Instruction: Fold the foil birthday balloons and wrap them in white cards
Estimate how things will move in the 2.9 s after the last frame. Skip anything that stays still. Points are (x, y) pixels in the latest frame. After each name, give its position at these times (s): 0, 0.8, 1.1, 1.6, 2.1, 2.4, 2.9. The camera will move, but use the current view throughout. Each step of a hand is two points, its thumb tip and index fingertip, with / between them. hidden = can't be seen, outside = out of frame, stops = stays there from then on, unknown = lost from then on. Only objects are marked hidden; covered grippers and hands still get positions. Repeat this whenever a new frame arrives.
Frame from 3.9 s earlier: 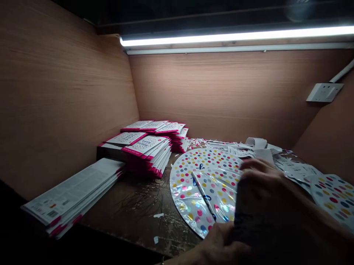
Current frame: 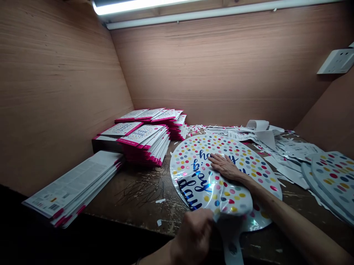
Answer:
polka-dot foil birthday balloon: (215, 191) (204, 184) (205, 189) (200, 191) (207, 200) (214, 166) (213, 167)
right hand: (213, 164)/(208, 158) (227, 182)/(224, 161) (236, 184)/(232, 188) (219, 183)/(213, 171) (217, 208)/(203, 205) (220, 174)/(218, 181) (217, 166)/(217, 169)

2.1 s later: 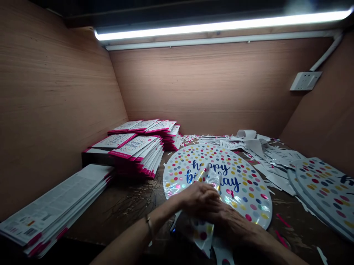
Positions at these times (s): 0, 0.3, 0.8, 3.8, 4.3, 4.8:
polka-dot foil birthday balloon: (199, 213) (206, 177) (206, 177) (275, 194) (265, 208) (255, 195)
white printed card sleeve: (55, 199) (55, 199) (55, 199) (203, 217) (192, 207) (191, 204)
left hand: (208, 183)/(206, 188) (196, 164)/(200, 175) unknown
right hand: (210, 221)/(195, 220) (213, 185)/(211, 192) (210, 177)/(210, 180) (284, 202)/(288, 202) (272, 208)/(272, 207) (257, 198)/(256, 193)

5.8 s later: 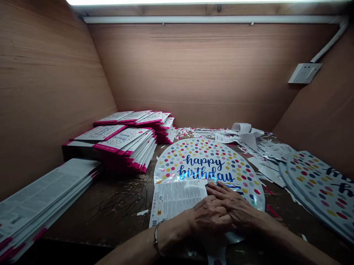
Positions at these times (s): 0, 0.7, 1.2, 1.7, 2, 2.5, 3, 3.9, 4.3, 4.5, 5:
polka-dot foil birthday balloon: (231, 191) (213, 211) hidden hidden hidden hidden hidden hidden hidden hidden hidden
white printed card sleeve: (180, 200) (185, 195) (186, 193) (189, 198) (188, 201) (190, 201) (190, 199) (201, 203) (209, 207) (205, 204) (205, 203)
left hand: (231, 234)/(229, 225) (178, 199)/(178, 182) (174, 194)/(178, 180) (179, 200)/(181, 183) (213, 225)/(206, 194) (212, 226)/(206, 194) (211, 225)/(205, 195) (210, 237)/(215, 207) (215, 249)/(218, 225) outside/(210, 234) outside/(206, 248)

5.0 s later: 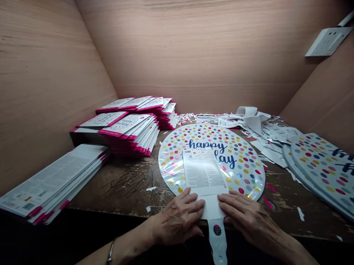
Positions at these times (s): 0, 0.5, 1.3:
white printed card sleeve: (205, 180) (201, 183) (198, 212)
left hand: (205, 234)/(205, 216) (189, 218)/(196, 219) (204, 260)/(209, 248)
right hand: (228, 218)/(218, 208) (229, 213)/(219, 212) (236, 253)/(220, 233)

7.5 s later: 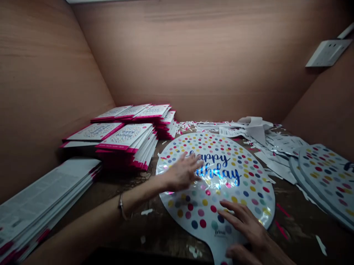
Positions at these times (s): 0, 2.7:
polka-dot foil birthday balloon: (215, 179) (208, 162)
left hand: (197, 173)/(201, 159) (179, 141)/(174, 141)
right hand: (230, 243)/(219, 211) (240, 148)/(238, 146)

